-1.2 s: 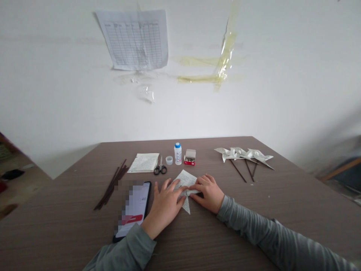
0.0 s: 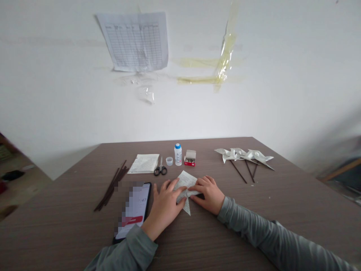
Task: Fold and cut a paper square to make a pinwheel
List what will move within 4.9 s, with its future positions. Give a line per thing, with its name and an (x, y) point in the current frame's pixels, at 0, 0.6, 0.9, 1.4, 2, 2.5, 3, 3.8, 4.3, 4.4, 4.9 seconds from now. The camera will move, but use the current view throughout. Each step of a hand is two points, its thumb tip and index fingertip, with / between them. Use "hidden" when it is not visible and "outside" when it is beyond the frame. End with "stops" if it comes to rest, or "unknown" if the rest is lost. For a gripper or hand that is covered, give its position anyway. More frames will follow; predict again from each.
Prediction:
left hand: (179, 197)/(186, 188) (179, 197)/(186, 191) (179, 198)/(187, 192) (180, 197)/(188, 191) (181, 203)/(188, 192) (176, 198)/(183, 187) (169, 196)/(181, 186) (174, 194)/(180, 187) stops
right hand: (190, 197)/(186, 192) (190, 195)/(187, 192) (191, 195)/(186, 193) (192, 195)/(186, 193) (190, 196)/(187, 194) (193, 190)/(187, 189) (201, 190)/(187, 185) (196, 194)/(185, 193) stops

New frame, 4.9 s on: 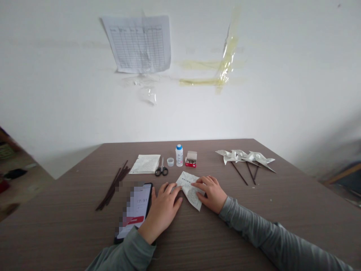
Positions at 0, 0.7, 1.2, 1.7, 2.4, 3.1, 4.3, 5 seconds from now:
glue bottle with blue top: (179, 156) (179, 156) (179, 156) (179, 156) (179, 156) (179, 156) (177, 156) (203, 166)
right hand: (197, 193)/(188, 188) (198, 193)/(187, 188) (197, 195)/(186, 191) (197, 194)/(186, 193) (197, 194)/(189, 192) (197, 185)/(188, 182) (188, 164)/(172, 157) (200, 168)/(195, 159)

